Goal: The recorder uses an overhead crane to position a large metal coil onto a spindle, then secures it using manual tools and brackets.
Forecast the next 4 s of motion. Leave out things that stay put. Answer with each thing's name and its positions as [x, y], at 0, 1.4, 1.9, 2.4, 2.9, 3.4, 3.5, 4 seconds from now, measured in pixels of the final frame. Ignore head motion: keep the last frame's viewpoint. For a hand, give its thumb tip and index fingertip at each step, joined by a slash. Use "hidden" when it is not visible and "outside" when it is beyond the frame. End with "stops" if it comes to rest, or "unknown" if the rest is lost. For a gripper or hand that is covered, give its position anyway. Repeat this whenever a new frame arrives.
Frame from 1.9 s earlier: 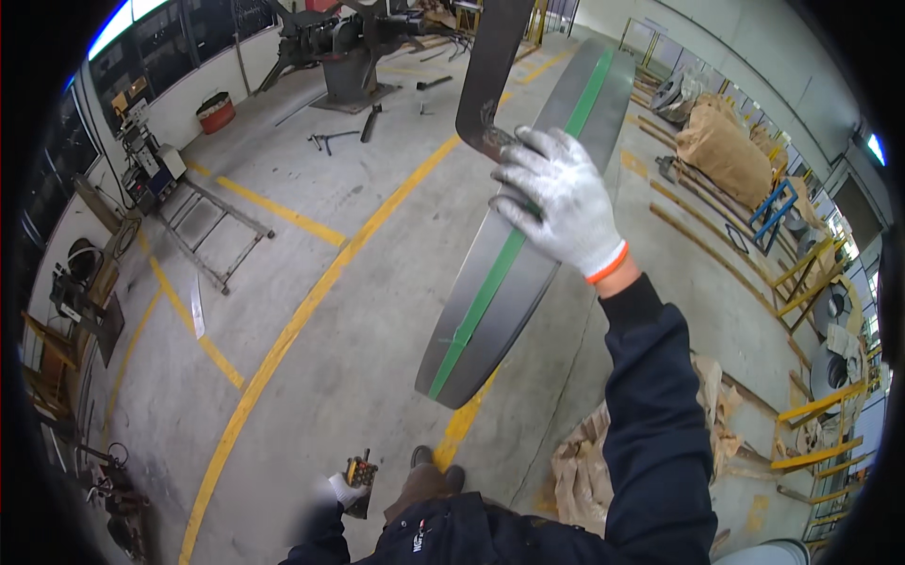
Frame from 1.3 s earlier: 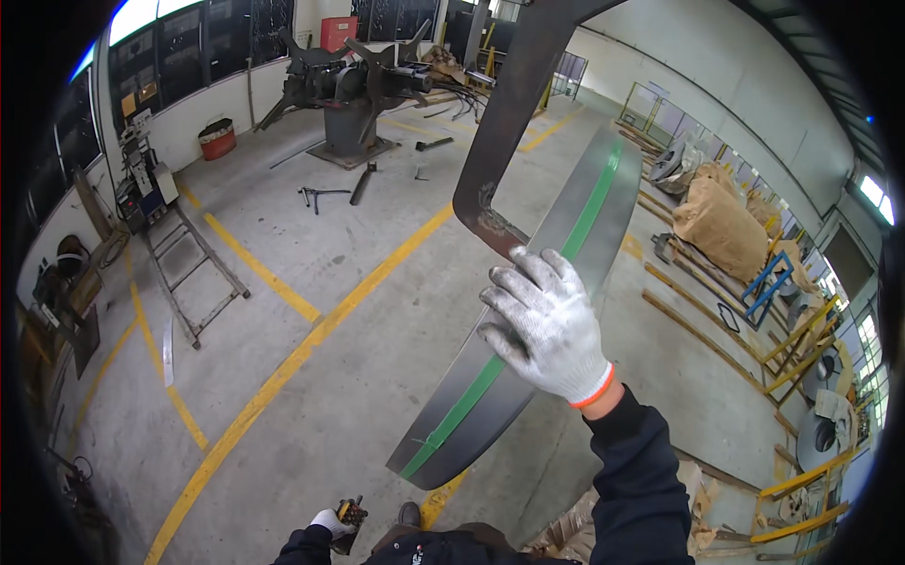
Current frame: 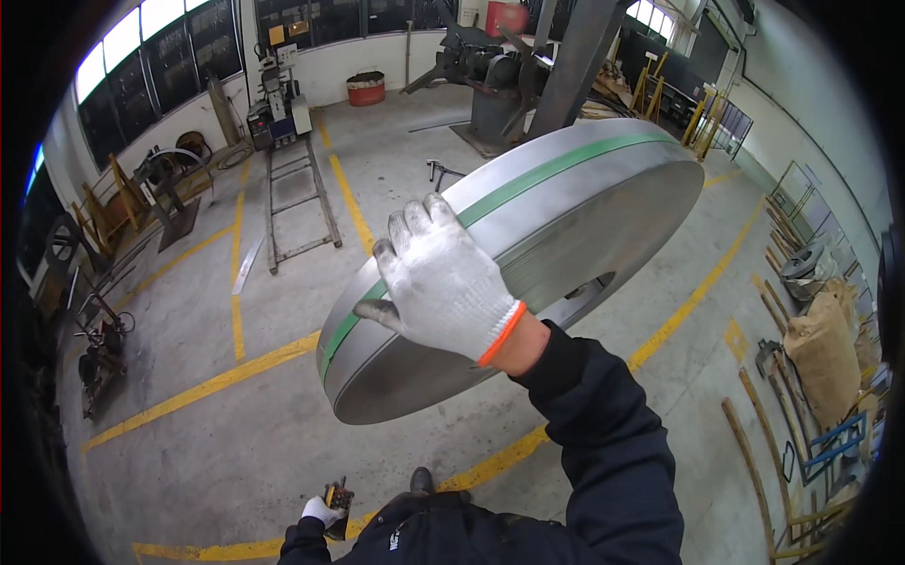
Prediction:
large steel coil with green strap: [526, 268] [693, 212] [736, 202] [754, 195] [755, 218] [751, 217] [752, 214] [747, 210]
yellow and black crane remote control: [337, 508] [386, 433] [513, 413] [577, 390] [618, 355] [649, 367] [661, 374] [671, 369]
left hand: [346, 511]/[327, 510] [397, 442]/[377, 431] [525, 420]/[499, 413] [583, 399]/[559, 393] [624, 357]/[608, 357] [662, 371]/[643, 373] [670, 371]/[651, 376] [683, 373]/[666, 377]
right hand: [370, 306]/[396, 247] [626, 162]/[641, 156] [705, 171]/[707, 168] [738, 194]/[736, 186] [746, 212]/[742, 203] [748, 214]/[742, 199] [747, 210]/[740, 196] [744, 210]/[736, 193]

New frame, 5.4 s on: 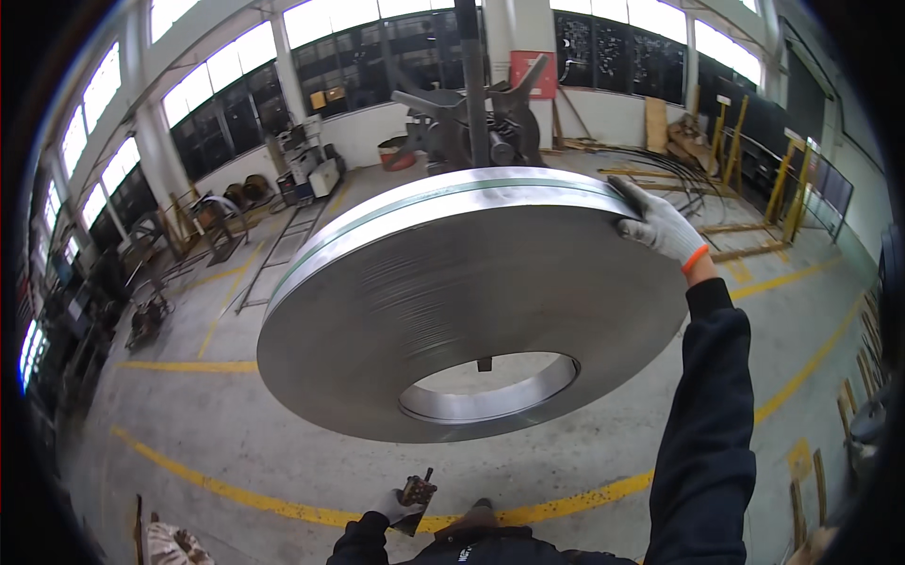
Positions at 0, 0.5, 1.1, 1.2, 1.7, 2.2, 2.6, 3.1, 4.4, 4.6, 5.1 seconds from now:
large steel coil with green strap: [474, 304] [521, 271] [602, 262] [614, 266] [642, 305] [682, 338] [706, 356] [694, 368] [619, 374] [615, 367] [628, 346]
yellow and black crane remote control: [413, 503] [472, 479] [528, 480] [544, 483] [590, 495] [608, 522] [630, 520] [650, 516] [667, 478] [658, 475] [625, 499]
left hand: [417, 510]/[403, 503] [480, 482]/[468, 480] [542, 481]/[524, 484] [557, 483]/[537, 486] [600, 497]/[579, 496] [621, 523]/[599, 519] [643, 520]/[623, 518] [661, 516]/[640, 513] [684, 481]/[657, 470] [672, 478]/[646, 467] [638, 503]/[616, 492]
right hand: [612, 230]/[616, 176] [642, 229]/[642, 181] [702, 252]/[692, 206] [705, 252]/[696, 209] [739, 269]/[727, 230] [758, 287]/[754, 254] [766, 291]/[763, 258] [771, 293]/[768, 264] [745, 265]/[735, 247] [738, 267]/[730, 248] [724, 280]/[720, 254]

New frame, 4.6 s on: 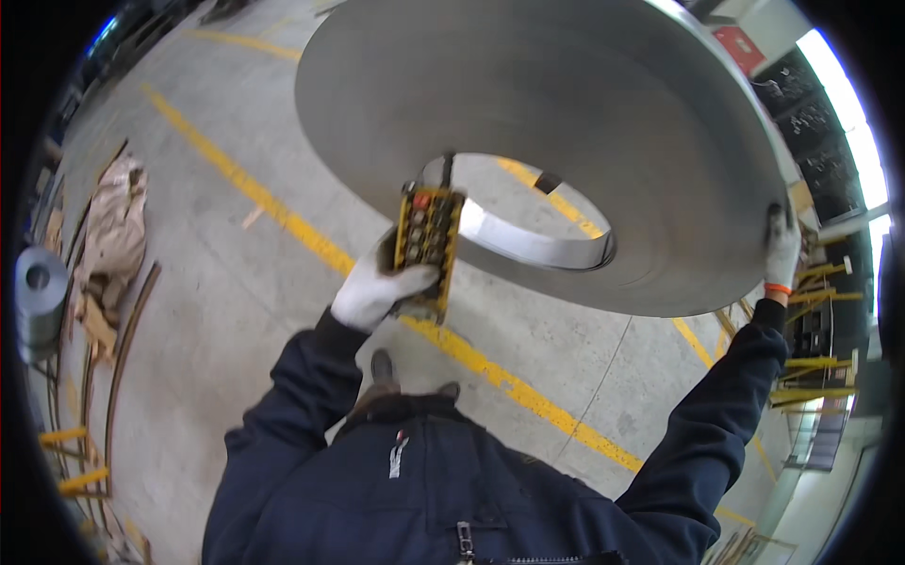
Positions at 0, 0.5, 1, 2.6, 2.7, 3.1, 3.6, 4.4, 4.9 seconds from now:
large steel coil with green strap: [540, 148] [560, 120] [554, 110] [618, 64] [617, 65] [636, 64] [661, 69] [663, 65] [646, 51]
yellow and black crane remote control: [427, 251] [401, 276] [406, 271] [530, 183] [535, 182] [566, 159] [577, 142] [607, 126] [606, 106]
left hand: [431, 272]/[430, 231] [405, 295]/[406, 262] [411, 286]/[414, 260] [535, 194]/[533, 182] [540, 189]/[537, 179] [570, 165]/[567, 159] [583, 146]/[573, 140] [612, 130]/[604, 122] [611, 109]/[602, 103]
right hand: [777, 201]/[781, 179] [749, 196]/[764, 169] [733, 169]/[750, 146] [735, 113]/[746, 104] [735, 113]/[745, 103] [739, 113]/[746, 108] [738, 106]/[747, 100] [733, 94]/[739, 90] [731, 85]/[735, 78]

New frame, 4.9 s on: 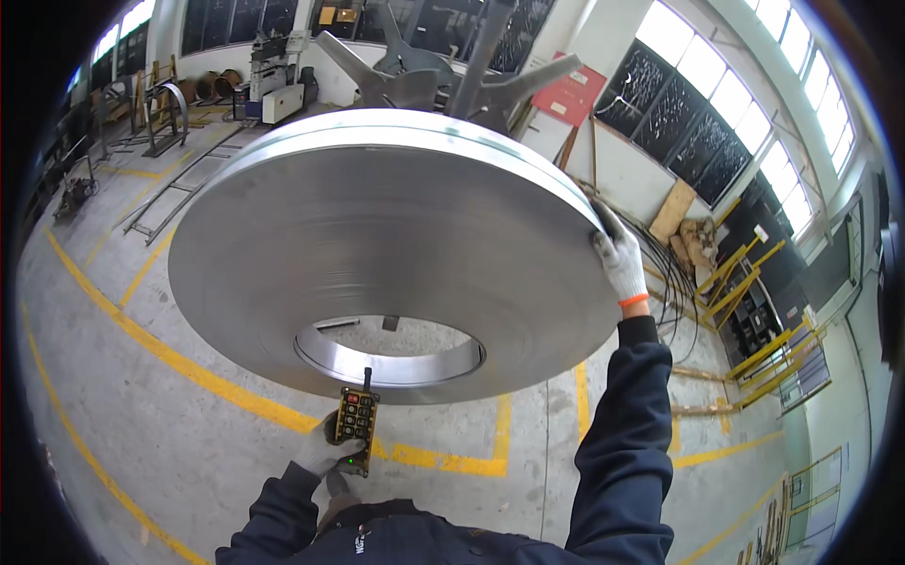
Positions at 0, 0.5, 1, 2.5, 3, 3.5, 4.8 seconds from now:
large steel coil with green strap: [393, 261] [380, 246] [377, 245] [404, 235] [403, 235] [406, 245] [394, 270]
yellow and black crane remote control: [355, 431] [343, 392] [322, 360] [343, 386] [337, 393] [366, 391] [341, 402]
left hand: [361, 444]/[353, 415] [349, 402]/[349, 380] [324, 356]/[325, 341] [346, 361]/[347, 370] [338, 374]/[340, 379] [363, 374]/[367, 376] [344, 392]/[339, 381]
right hand: [593, 231]/[598, 200] [598, 209]/[596, 192] [591, 195]/[586, 178] [606, 107]/[611, 93] [640, 182]/[647, 156] [646, 202]/[662, 175] [673, 224]/[687, 202]

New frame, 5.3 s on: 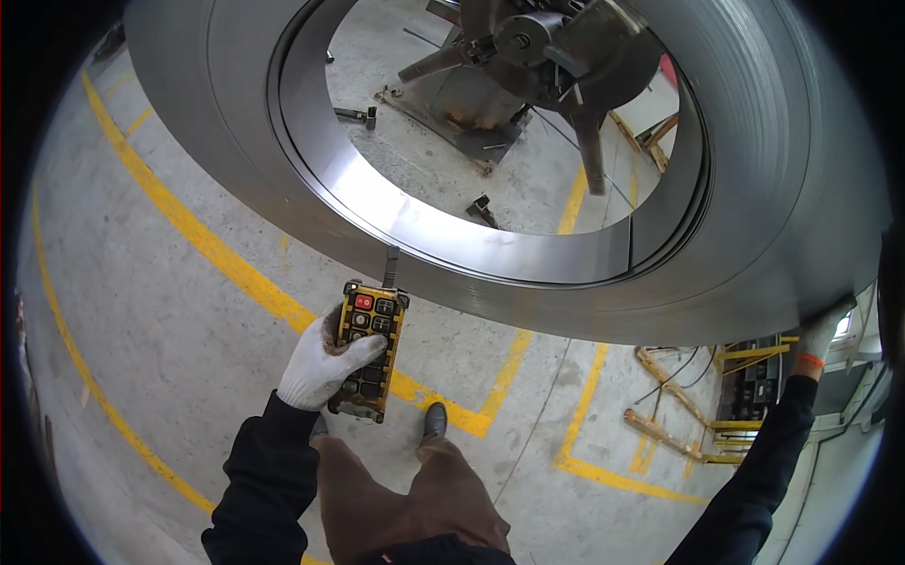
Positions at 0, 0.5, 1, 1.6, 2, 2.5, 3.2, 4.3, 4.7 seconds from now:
large steel coil with green strap: [502, 134] [514, 128] [515, 118] [524, 101] [516, 102] [522, 97] [515, 114] [484, 115] [479, 137]
yellow and black crane remote control: [366, 352] [381, 343] [374, 326] [376, 281] [385, 247] [392, 237] [401, 226] [337, 281] [327, 292]
left hand: [383, 339]/[379, 315] [393, 326]/[390, 306] [387, 306]/[385, 287] [390, 256]/[389, 245] [399, 221]/[397, 215] [408, 216]/[405, 210] [413, 209]/[405, 198] [346, 249]/[353, 249] [333, 265]/[341, 260]
right hand: [834, 294]/[847, 279] [843, 277]/[848, 264] [843, 270]/[831, 253] [811, 229]/[832, 219] [797, 221]/[827, 211] [800, 213]/[821, 211] [806, 213]/[832, 212] [821, 261]/[843, 250] [803, 267]/[841, 259]

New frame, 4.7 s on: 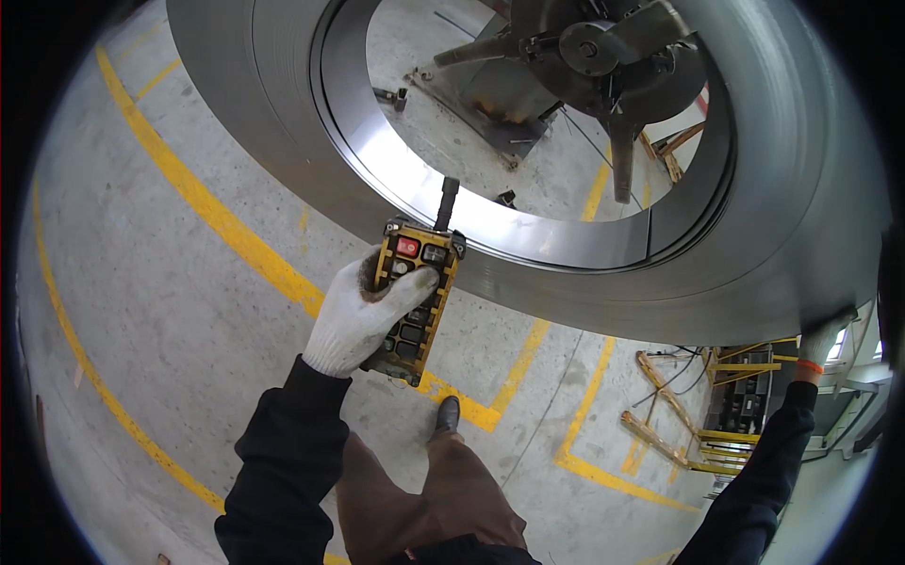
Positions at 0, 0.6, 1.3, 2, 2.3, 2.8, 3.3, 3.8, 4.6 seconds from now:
large steel coil with green strap: [530, 134] [541, 135] [562, 100] [551, 119] [559, 99] [569, 95] [569, 88] [566, 80] [570, 67]
yellow and black crane remote control: [413, 302] [416, 311] [425, 288] [407, 198] [412, 218] [475, 205] [520, 189] [527, 193] [574, 131]
left hand: [429, 276]/[426, 265] [438, 275]/[428, 276] [449, 241]/[444, 245] [415, 211]/[404, 186] [427, 238]/[413, 208] [488, 222]/[473, 195] [532, 205]/[511, 182] [542, 209]/[513, 175] [588, 142]/[563, 122]
right hand: [817, 307]/[850, 307] [808, 312]/[847, 313] [821, 286]/[852, 285] [816, 281]/[839, 275] [825, 261]/[841, 258] [818, 253]/[838, 250] [817, 243]/[830, 243] [823, 240]/[834, 241] [810, 199]/[819, 202]

